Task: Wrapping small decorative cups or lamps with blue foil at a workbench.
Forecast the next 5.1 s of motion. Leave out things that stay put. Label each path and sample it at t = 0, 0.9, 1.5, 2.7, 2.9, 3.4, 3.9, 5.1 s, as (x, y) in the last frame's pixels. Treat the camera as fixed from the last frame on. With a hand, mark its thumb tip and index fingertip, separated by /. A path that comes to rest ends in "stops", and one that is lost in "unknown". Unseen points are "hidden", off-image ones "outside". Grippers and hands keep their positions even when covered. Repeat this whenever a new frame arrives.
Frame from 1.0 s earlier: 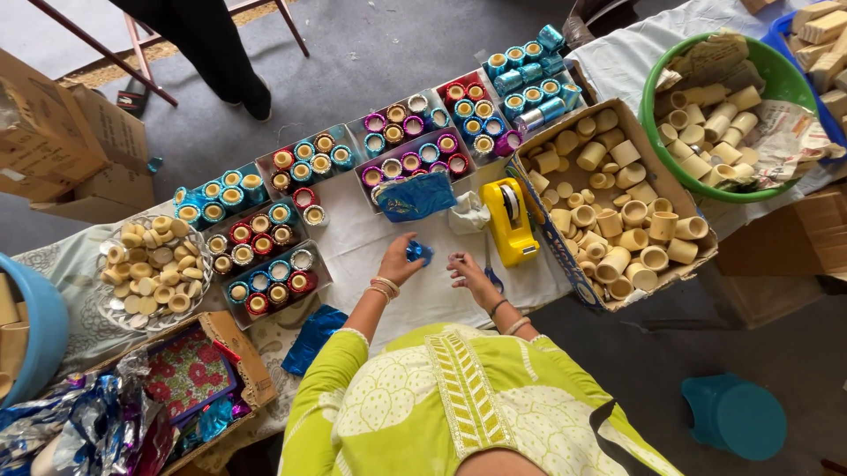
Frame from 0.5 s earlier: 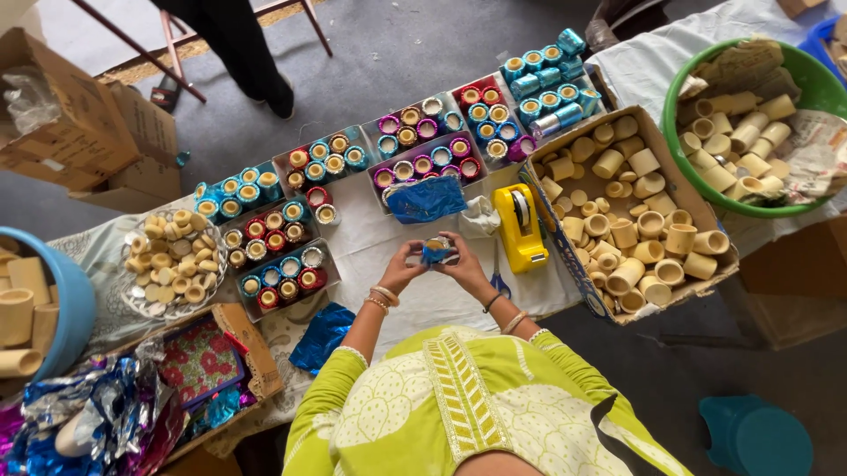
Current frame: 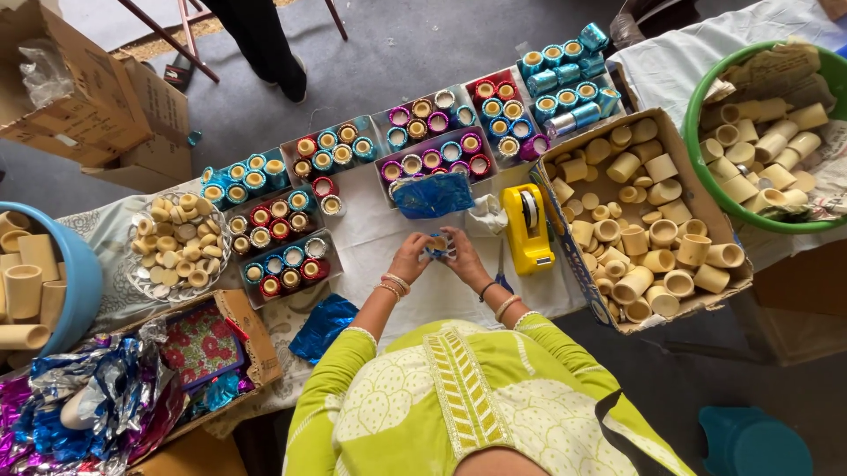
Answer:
left hand: (430, 257)/(432, 239) (429, 253)/(432, 245) (429, 256)/(423, 248) (429, 250)/(427, 252) (429, 249)/(427, 250) (430, 248)/(428, 250) (429, 241)/(426, 235) (436, 240)/(430, 239)
right hand: (438, 258)/(441, 228) (435, 254)/(441, 236) (436, 253)/(440, 240) (436, 250)/(435, 243) (431, 241)/(436, 238) (435, 240)/(434, 238) (434, 243)/(432, 238) (448, 257)/(441, 246)

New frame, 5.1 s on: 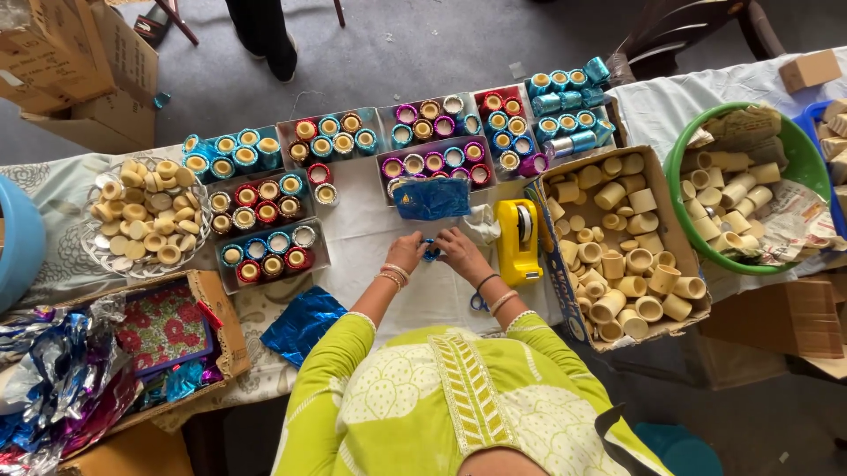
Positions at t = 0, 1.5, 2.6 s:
right hand: (439, 260)/(434, 248) (435, 257)/(431, 245) (428, 236)/(427, 236)

